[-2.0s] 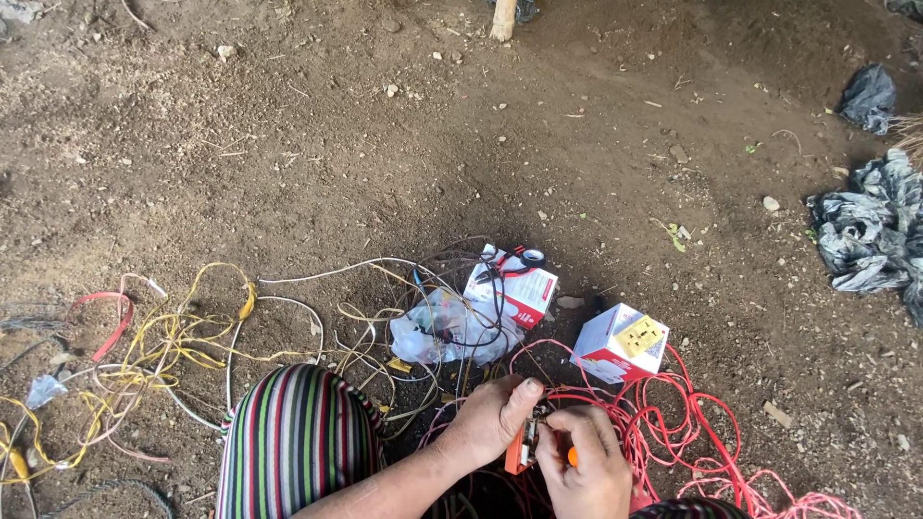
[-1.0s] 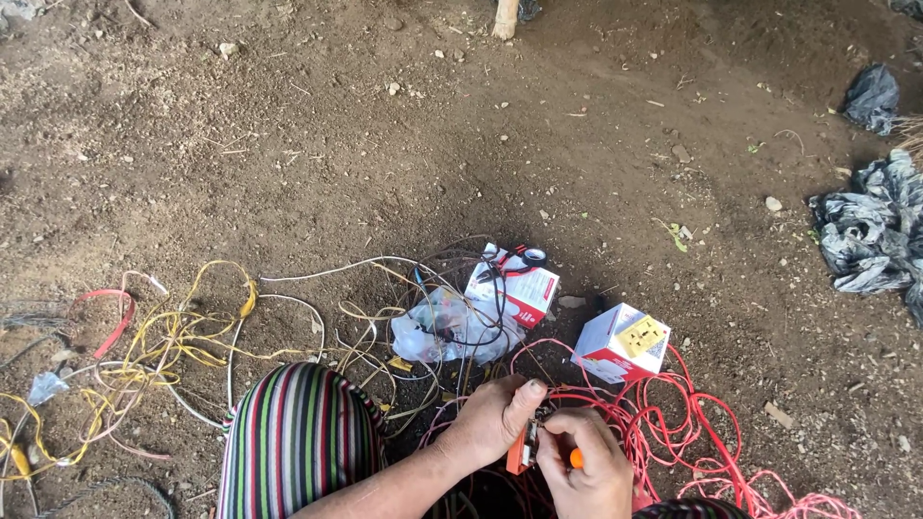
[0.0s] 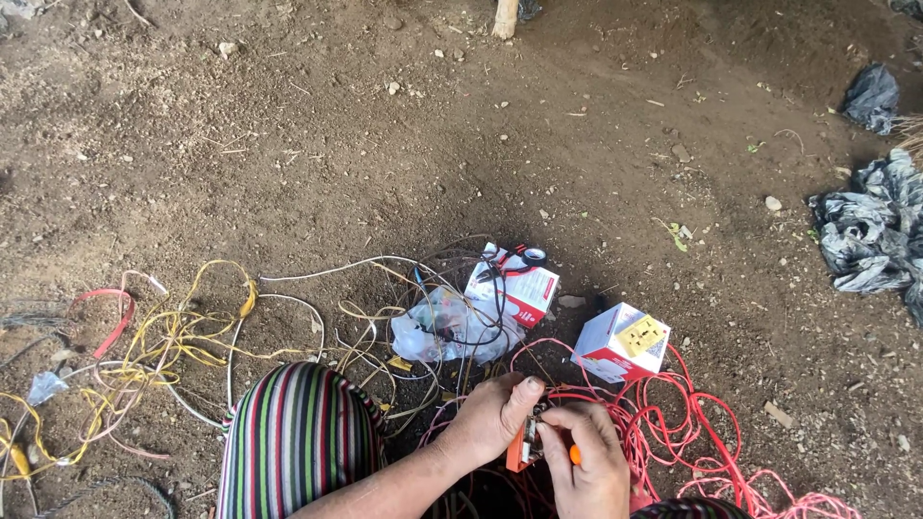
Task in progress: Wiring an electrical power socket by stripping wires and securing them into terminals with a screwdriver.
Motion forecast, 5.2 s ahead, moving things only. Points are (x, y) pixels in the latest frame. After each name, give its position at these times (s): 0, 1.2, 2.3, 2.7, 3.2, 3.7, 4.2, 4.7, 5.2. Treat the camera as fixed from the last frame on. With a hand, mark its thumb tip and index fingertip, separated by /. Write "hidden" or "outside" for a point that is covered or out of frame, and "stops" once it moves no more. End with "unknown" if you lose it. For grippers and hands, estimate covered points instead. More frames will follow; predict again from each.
orange electrical socket: (522, 438) (521, 436) (503, 380) (496, 384) (486, 391) (485, 400) (484, 396) (488, 387) (496, 390)
orange and black screwdriver: (574, 454) (568, 451) (686, 418) (656, 411) (550, 408) (549, 409) (548, 408) (587, 409) (653, 410)
red cable: (637, 428) (638, 429) (633, 445) (633, 445) (641, 418) (643, 417) (638, 414) (642, 421) (606, 430)
left hand: (538, 386)/(523, 418) (532, 382)/(536, 403) (462, 319)/(518, 346) (451, 318)/(513, 353) (454, 319)/(536, 339) (461, 323)/(541, 354) (454, 322)/(535, 353) (440, 321)/(506, 361) (457, 328)/(513, 361)
right hand: (542, 434)/(547, 421) (538, 429)/(546, 417) (864, 373)/(839, 370) (727, 356)/(724, 350) (520, 408)/(509, 392) (520, 413)/(522, 395) (515, 413)/(510, 386) (521, 406)/(534, 380) (818, 375)/(790, 394)

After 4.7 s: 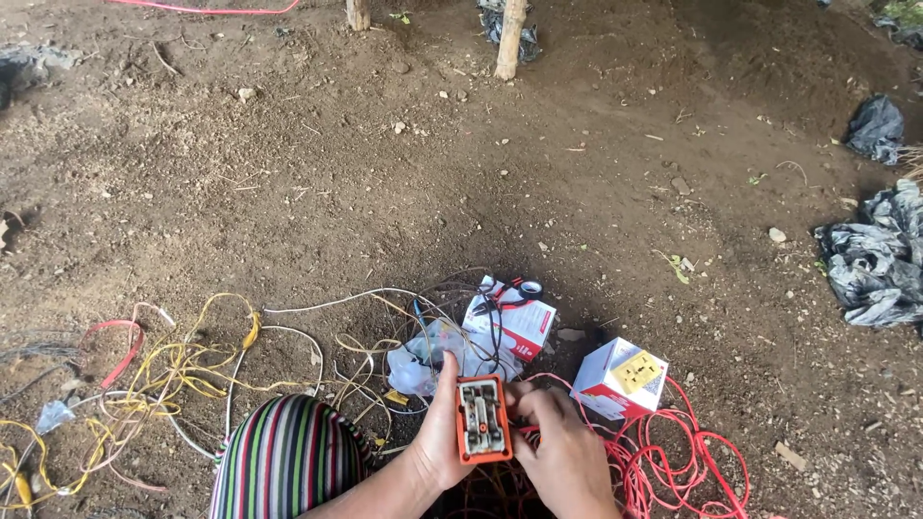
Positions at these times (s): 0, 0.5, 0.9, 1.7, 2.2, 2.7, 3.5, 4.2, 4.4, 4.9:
orange and black screwdriver: (578, 445) (635, 447) (620, 432) (620, 430) (591, 415) (606, 424) (608, 417) (604, 418) (603, 421) (594, 416)
red cable: (639, 458) (596, 471) stops
left hand: (437, 352)/(502, 394) (454, 360)/(510, 394) (462, 360)/(518, 404) (460, 360)/(518, 405) (443, 352)/(497, 389) (447, 354)/(503, 391) (445, 354)/(500, 385) (443, 354)/(498, 384) (442, 352)/(497, 386) (450, 356)/(496, 386)
right hand: (519, 440)/(531, 413) (797, 415)/(768, 434) (770, 406)/(732, 415) (759, 402)/(732, 411) (648, 392)/(638, 389) (665, 429)/(655, 415) (684, 396)/(658, 402) (670, 408)/(655, 404) (664, 415)/(655, 406) (633, 418)/(666, 387)

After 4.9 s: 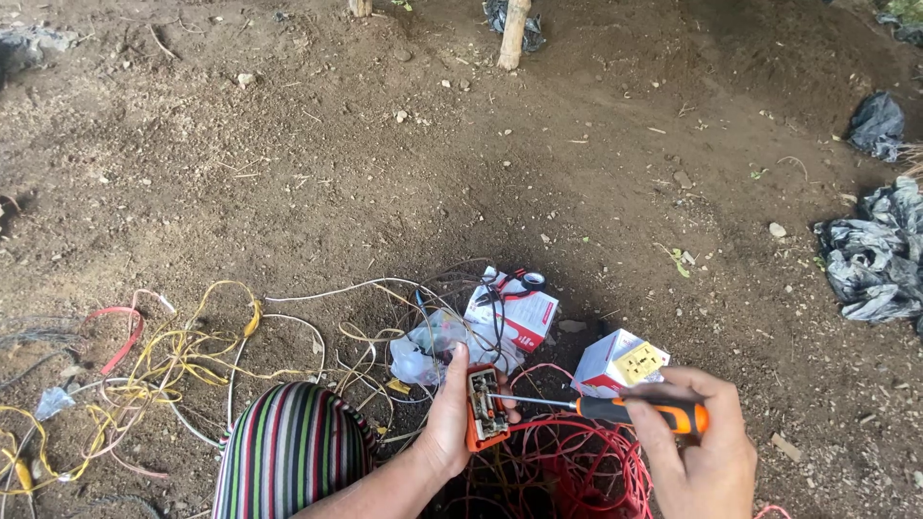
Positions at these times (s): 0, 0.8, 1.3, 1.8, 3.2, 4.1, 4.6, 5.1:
orange electrical socket: (486, 408) (489, 424) (487, 416) (481, 410) (483, 413) (494, 415) (471, 383) (471, 391)
orange and black screwdriver: (598, 408) (611, 438) (606, 428) (596, 428) (593, 427) (606, 373) (672, 430) (561, 422)
red cable: (600, 460) (600, 460) (600, 460) (600, 460) (600, 460) (600, 460) (600, 460) (636, 434)
left hand: (454, 346)/(500, 377) (486, 351)/(517, 416) (477, 346)/(512, 403) (467, 337)/(500, 393) (467, 343)/(497, 385) (471, 339)/(525, 394) (426, 316)/(493, 355) (437, 321)/(499, 358)
right hand: (638, 410)/(672, 380) (652, 475)/(653, 434) (652, 437)/(662, 436) (631, 467)/(623, 432) (622, 444)/(650, 399) (676, 408)/(678, 379) (712, 369)/(713, 372) (544, 433)/(530, 400)

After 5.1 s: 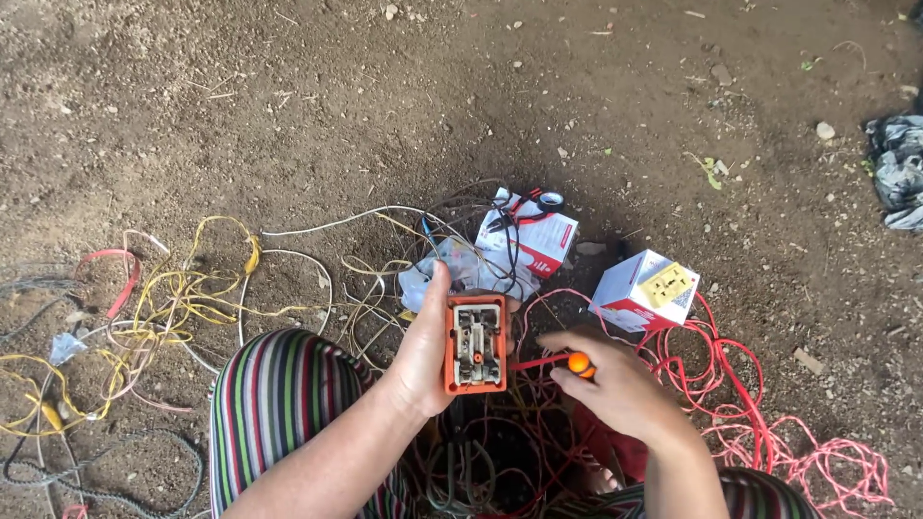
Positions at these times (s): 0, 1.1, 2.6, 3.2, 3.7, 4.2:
orange electrical socket: (476, 343) (496, 364) (494, 360) (493, 359) (491, 360) (498, 374)
orange and black screwdriver: (578, 366) (674, 385) (658, 366) (655, 370) (636, 407) (638, 446)
red cable: (671, 389) (602, 514) stops
left hand: (432, 265)/(508, 303) (466, 290)/(522, 319) (457, 292)/(512, 312) (456, 291)/(512, 313) (459, 304)/(505, 314) (469, 319)/(514, 332)
right hand: (560, 379)/(544, 343) (860, 371)/(824, 362) (789, 347)/(788, 333) (776, 354)/(783, 339) (708, 400)/(730, 395) (742, 459)/(730, 452)

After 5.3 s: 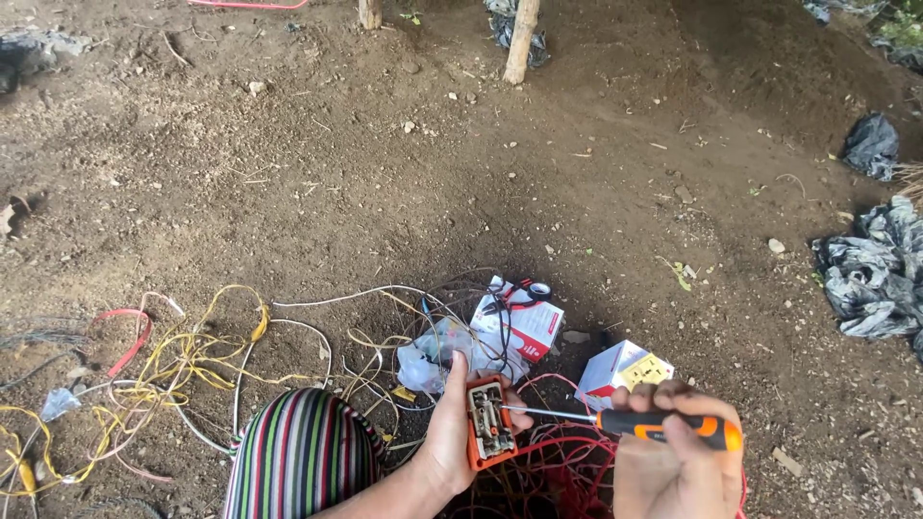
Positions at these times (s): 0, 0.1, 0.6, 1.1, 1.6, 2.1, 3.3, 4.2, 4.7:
orange electrical socket: (490, 422) (491, 423) (485, 423) (491, 441) (490, 454) (494, 460) (499, 460) (497, 441) (495, 448)
orange and black screwdriver: (617, 421) (616, 428) (582, 448) (560, 466) (548, 475) (539, 479) (631, 473) (581, 474) (574, 480)
left hand: (450, 353)/(503, 384) (450, 354)/(504, 385) (453, 369)/(496, 384) (476, 372)/(513, 407) (495, 382)/(520, 427) (505, 386)/(527, 439) (500, 380)/(537, 448) (482, 371)/(521, 414) (489, 369)/(524, 424)
right hand: (674, 426)/(684, 408) (676, 434)/(683, 410) (672, 467)/(653, 457) (583, 488)/(600, 505) (573, 496)/(589, 512) (574, 489)/(574, 506) (733, 489)/(730, 475) (632, 491)/(618, 475) (554, 515)/(559, 515)

